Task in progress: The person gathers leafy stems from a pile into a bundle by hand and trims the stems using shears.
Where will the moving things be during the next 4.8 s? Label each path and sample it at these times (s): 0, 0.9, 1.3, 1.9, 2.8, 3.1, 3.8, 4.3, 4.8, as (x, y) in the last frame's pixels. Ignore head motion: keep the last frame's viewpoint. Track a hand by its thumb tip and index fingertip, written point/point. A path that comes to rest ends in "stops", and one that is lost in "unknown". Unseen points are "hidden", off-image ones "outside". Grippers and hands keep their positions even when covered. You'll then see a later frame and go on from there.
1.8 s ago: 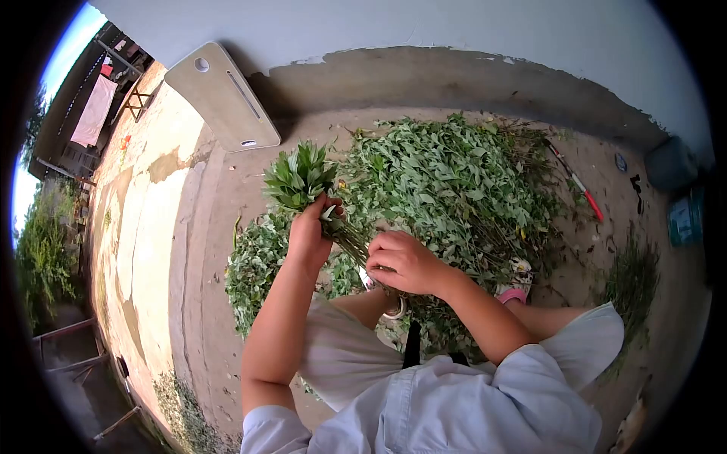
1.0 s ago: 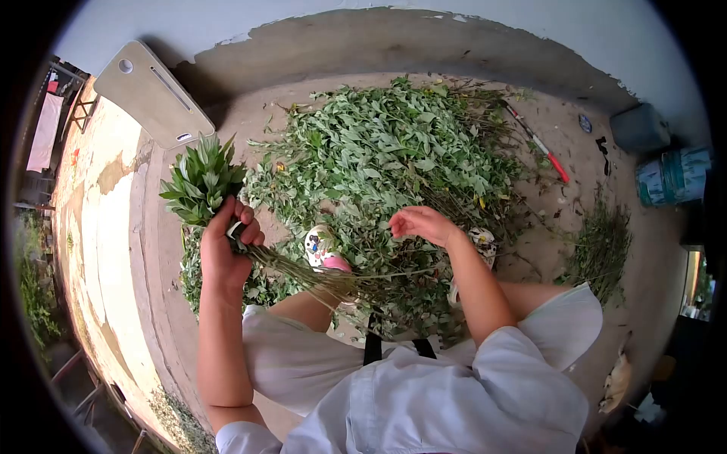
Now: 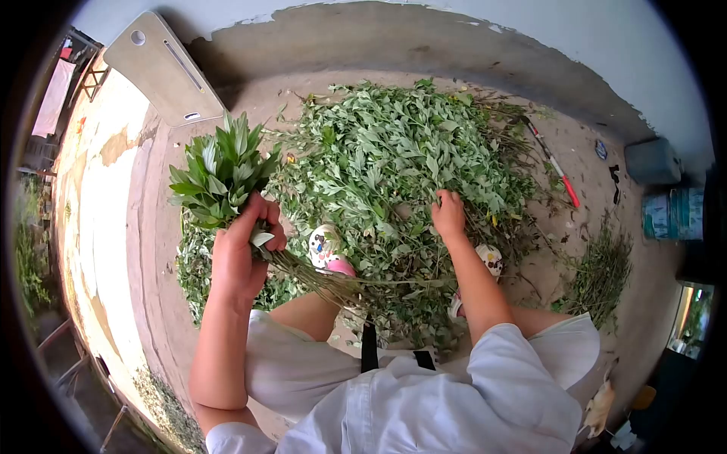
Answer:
bundle of leafy green stems: (233, 199) (263, 191) (260, 195) (273, 194) (289, 206) (216, 228) (179, 236) (186, 243) (197, 225)
single leafy stem: hidden (347, 226) (361, 213) (342, 228) hidden hidden hidden hidden hidden
left hand: (256, 196)/(260, 210) (292, 207)/(310, 195) (287, 206)/(308, 196) (302, 214)/(306, 204) (305, 242)/(316, 234) (244, 226)/(249, 248) (193, 231)/(206, 262) (193, 256)/(207, 280) (207, 242)/(222, 257)
right hand: (438, 200)/(442, 193) (361, 246)/(355, 230) (392, 231)/(387, 222) (356, 252)/(356, 222) (336, 264)/(339, 248) (402, 258)/(404, 236) (389, 242)/(387, 235) (415, 253)/(410, 246) (426, 223)/(424, 215)

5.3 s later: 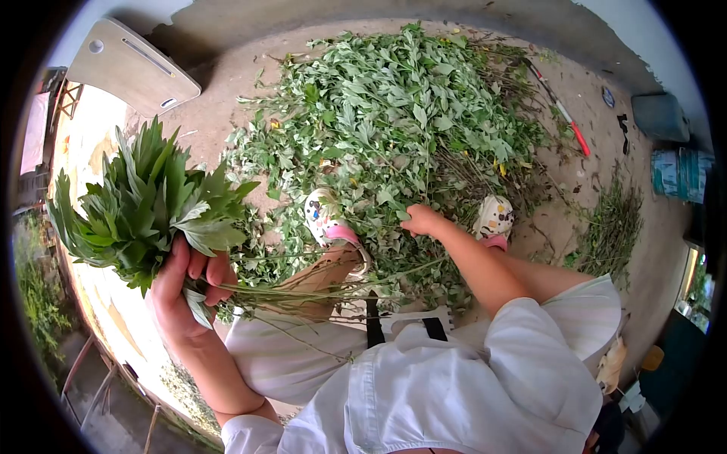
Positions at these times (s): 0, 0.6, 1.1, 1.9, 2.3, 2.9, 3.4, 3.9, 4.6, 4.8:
bundle of leafy green stems: (157, 225) (168, 227) (197, 200) (244, 180) (229, 192) (204, 192) (194, 183) (214, 177) (204, 166) (180, 176)
single leafy stem: hidden hidden hidden hidden hidden hidden hidden hidden (414, 89) (300, 84)
left hand: (170, 241)/(189, 257) (183, 249)/(203, 277) (219, 224)/(232, 246) (280, 206)/(295, 186) (270, 211)/(279, 240) (234, 205)/(244, 233) (217, 200)/(242, 175) (240, 193)/(251, 186) (243, 170)/(245, 183) (212, 169)/(230, 169)
right hand: (401, 224)/(410, 224) (457, 233)/(454, 227) (454, 247)/(452, 243) (341, 182)/(334, 178) (321, 210)/(309, 195) (294, 254)/(287, 233) (266, 229)/(265, 201) (281, 239)/(288, 220) (410, 135)/(416, 131) (389, 152)/(381, 139)

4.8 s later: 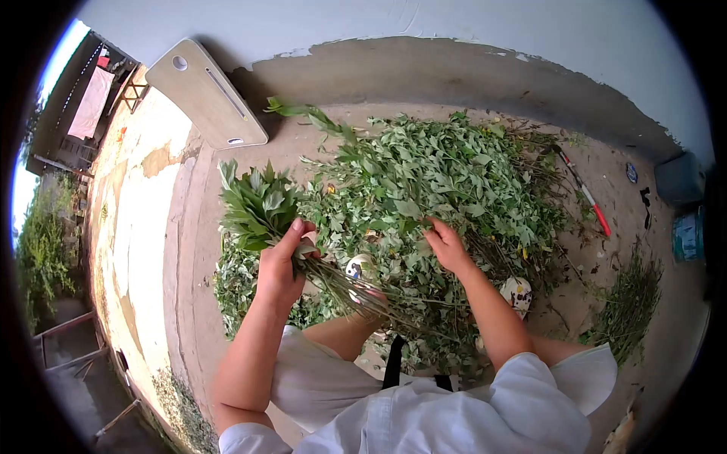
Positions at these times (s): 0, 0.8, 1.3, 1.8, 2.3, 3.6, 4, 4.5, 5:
bundle of leafy green stems: (268, 218) (290, 237) (257, 250) (279, 228) (243, 226) (229, 284) (206, 274) (217, 253) (288, 231)
left hand: (296, 221)/(307, 224) (318, 257)/(320, 244) (280, 254)/(285, 279) (292, 239)/(297, 260) (267, 219)/(278, 221) (238, 289)/(259, 313) (215, 274)/(230, 297) (224, 260)/(237, 283) (314, 243)/(327, 249)
right hand: (427, 232)/(422, 220) (354, 274)/(352, 259) (499, 248)/(505, 238) (436, 249)/(439, 238) (437, 243)/(431, 238) (457, 270)/(463, 267) (485, 259)/(483, 250) (446, 272)/(455, 264) (445, 250)/(429, 255)

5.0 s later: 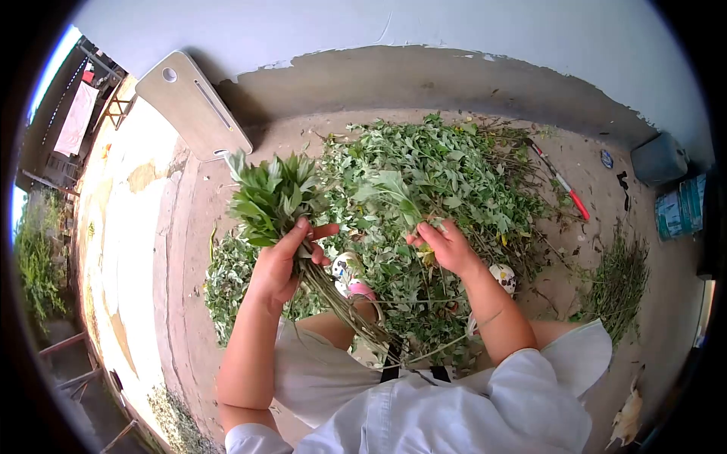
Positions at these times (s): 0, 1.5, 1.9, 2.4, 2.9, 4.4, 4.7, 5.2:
bundle of leafy green stems: (279, 210) (292, 215) (289, 217) (275, 221) (222, 221) (273, 203) (303, 204) (292, 208)
single leafy stem: (403, 207) (349, 226) hidden hidden hidden hidden hidden hidden
left hand: (303, 219)/(314, 226) (320, 228)/(344, 225) (312, 234)/(319, 229) (292, 233)/(302, 235) (237, 237)/(246, 246) (311, 229)/(315, 225) (347, 233)/(347, 222) (327, 224)/(330, 219)
right hand: (421, 224)/(407, 231) (366, 246)/(360, 236) (376, 255)/(378, 241) (374, 280)/(363, 268) (355, 232)/(358, 234) (338, 226)/(334, 235) (369, 247)/(362, 235) (401, 238)/(389, 225)

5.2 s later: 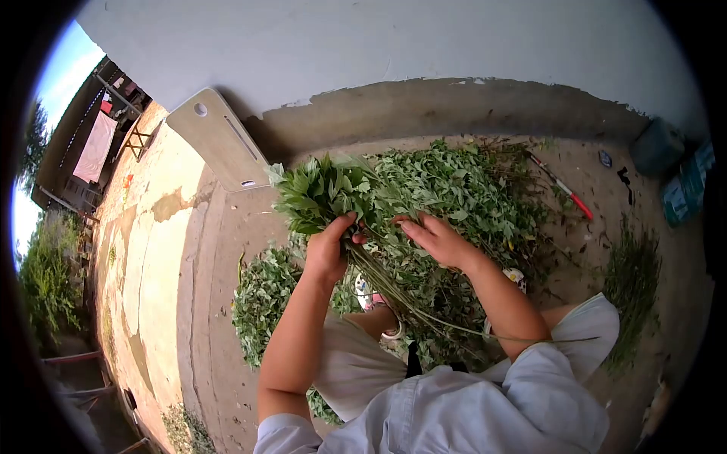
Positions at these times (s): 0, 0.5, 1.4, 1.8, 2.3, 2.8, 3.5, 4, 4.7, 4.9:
bundle of leafy green stems: (324, 204) (322, 203) (327, 210) (338, 204) (321, 205) (306, 208) (301, 208) (294, 208) (289, 208) (294, 203)
left hand: (350, 215)/(352, 213) (350, 213)/(352, 211) (354, 222)/(356, 219) (362, 217)/(362, 214) (344, 216)/(348, 216) (332, 213)/(332, 206) (312, 216)/(317, 229) (304, 217)/(310, 231) (300, 220)/(308, 232) (304, 215)/(310, 226)
right hand: (407, 226)/(399, 219) (413, 201)/(408, 199) (425, 246)/(428, 239) (378, 253)/(376, 235) (386, 253)/(382, 241) (347, 265)/(352, 243) (450, 265)/(449, 264) (407, 204)/(403, 206) (413, 210)/(416, 212) (422, 211)/(426, 214)

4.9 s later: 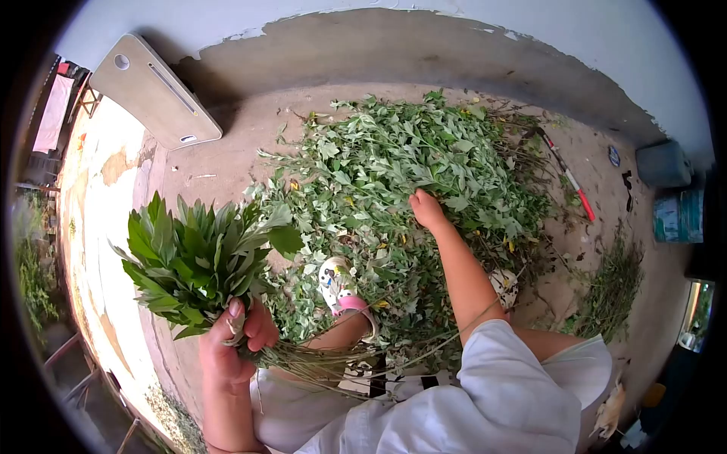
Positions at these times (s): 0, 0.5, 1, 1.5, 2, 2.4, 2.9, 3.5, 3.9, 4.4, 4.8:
bundle of leafy green stems: (208, 272) (258, 272) (246, 311) (179, 328) (242, 294) (240, 267) (231, 263) (222, 261) (211, 258) (228, 254) (275, 279)
left hand: (230, 303)/(246, 309) (314, 307)/(314, 293) (292, 332)/(293, 313) (216, 333)/(226, 321) (276, 320)/(294, 318) (267, 305)/(289, 318) (256, 306)/(279, 306) (248, 297)/(265, 310) (237, 297)/(258, 307) (267, 274)/(282, 261) (314, 294)/(332, 287)
right hand: (411, 195)/(415, 197) (372, 279)/(367, 264) (399, 298)/(405, 297) (526, 256)/(524, 256) (430, 239)/(430, 229) (391, 235)/(386, 227) (393, 186)/(397, 183) (365, 189)/(365, 185) (362, 194)/(366, 192) (367, 233)/(359, 221) (400, 304)/(393, 285)

